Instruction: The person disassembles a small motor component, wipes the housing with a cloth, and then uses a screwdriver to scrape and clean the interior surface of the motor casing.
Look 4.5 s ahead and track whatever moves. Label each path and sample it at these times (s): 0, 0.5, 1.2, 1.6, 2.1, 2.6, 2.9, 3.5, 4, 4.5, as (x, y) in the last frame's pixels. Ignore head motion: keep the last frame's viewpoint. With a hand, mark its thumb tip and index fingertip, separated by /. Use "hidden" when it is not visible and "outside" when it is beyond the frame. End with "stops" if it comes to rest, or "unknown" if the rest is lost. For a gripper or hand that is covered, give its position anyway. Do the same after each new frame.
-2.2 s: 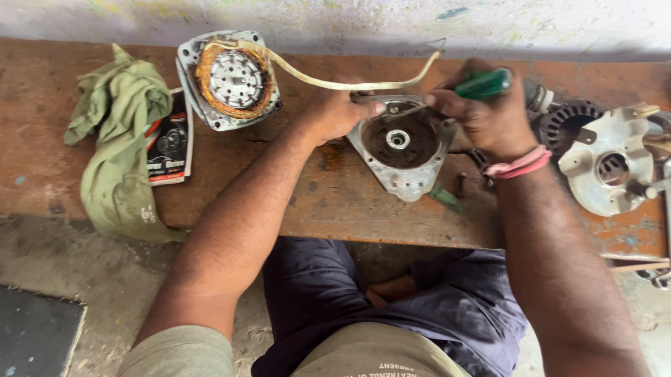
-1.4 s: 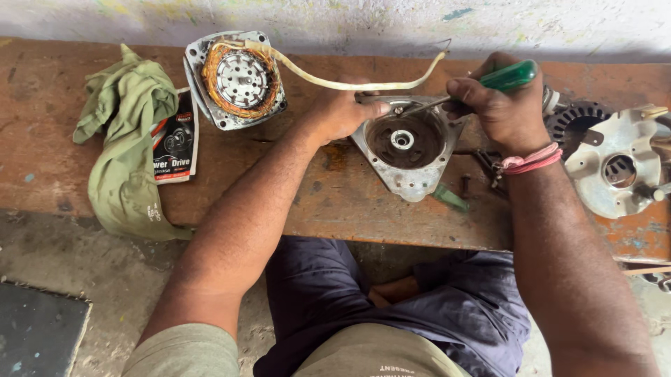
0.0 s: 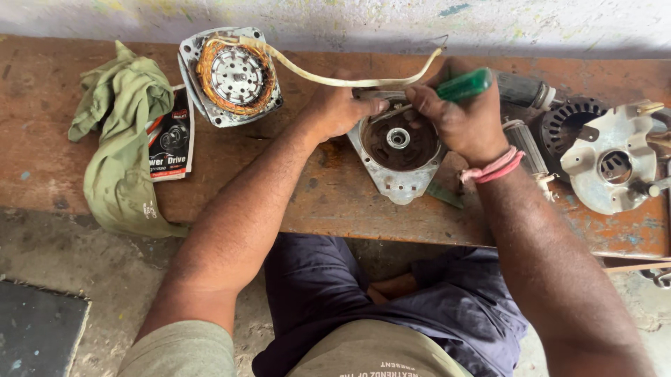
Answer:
green-handled screwdriver: (436, 96) (461, 88) (478, 87) (473, 89) (451, 92) (477, 88) (476, 89) (441, 97) (473, 90) (443, 94)
right hand: (431, 82)/(440, 91) (437, 74)/(447, 86) (446, 80)/(458, 88) (446, 85)/(451, 89) (443, 90)/(450, 92) (451, 85)/(450, 86) (451, 87)/(450, 88) (441, 92)/(442, 92) (440, 82)/(448, 88) (441, 84)/(444, 89)

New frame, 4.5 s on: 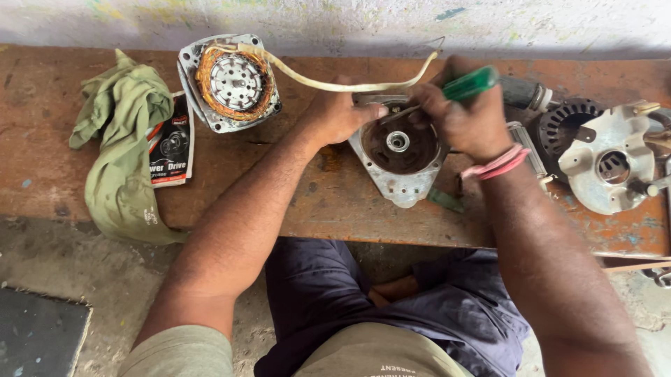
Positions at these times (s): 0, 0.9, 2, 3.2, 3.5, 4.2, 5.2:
green-handled screwdriver: (440, 97) (478, 95) (476, 91) (451, 96) (472, 91) (477, 90) (482, 89)
left hand: (387, 113)/(381, 94) (383, 119)/(373, 78) (378, 118)/(376, 88) (380, 119)/(378, 91) (380, 118)/(378, 89) (380, 118)/(375, 85) (382, 119)/(380, 91)
right hand: (439, 88)/(442, 92) (463, 85)/(473, 92) (445, 78)/(455, 86) (445, 77)/(453, 87) (449, 81)/(459, 89) (451, 74)/(455, 84) (450, 75)/(457, 87)

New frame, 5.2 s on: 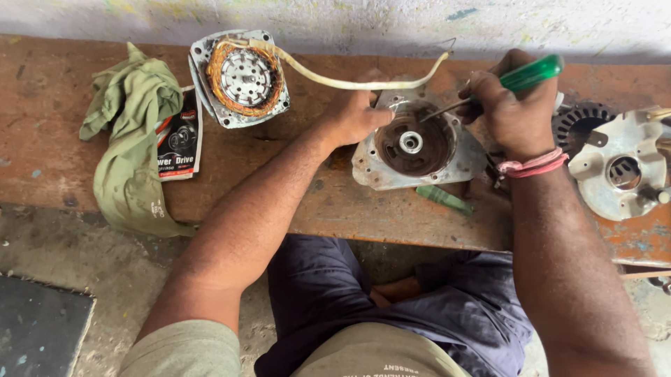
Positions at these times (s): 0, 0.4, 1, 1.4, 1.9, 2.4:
green-handled screwdriver: (492, 91) (498, 90) (466, 94) (456, 94) (478, 88) (462, 93)
left hand: (389, 119)/(387, 91) (389, 118)/(387, 87) (382, 118)/(383, 76) stops
right hand: (459, 76)/(466, 88) (479, 77)/(481, 85) (458, 78)/(465, 88) (453, 73)/(462, 84) (459, 68)/(468, 80) (454, 77)/(460, 86)

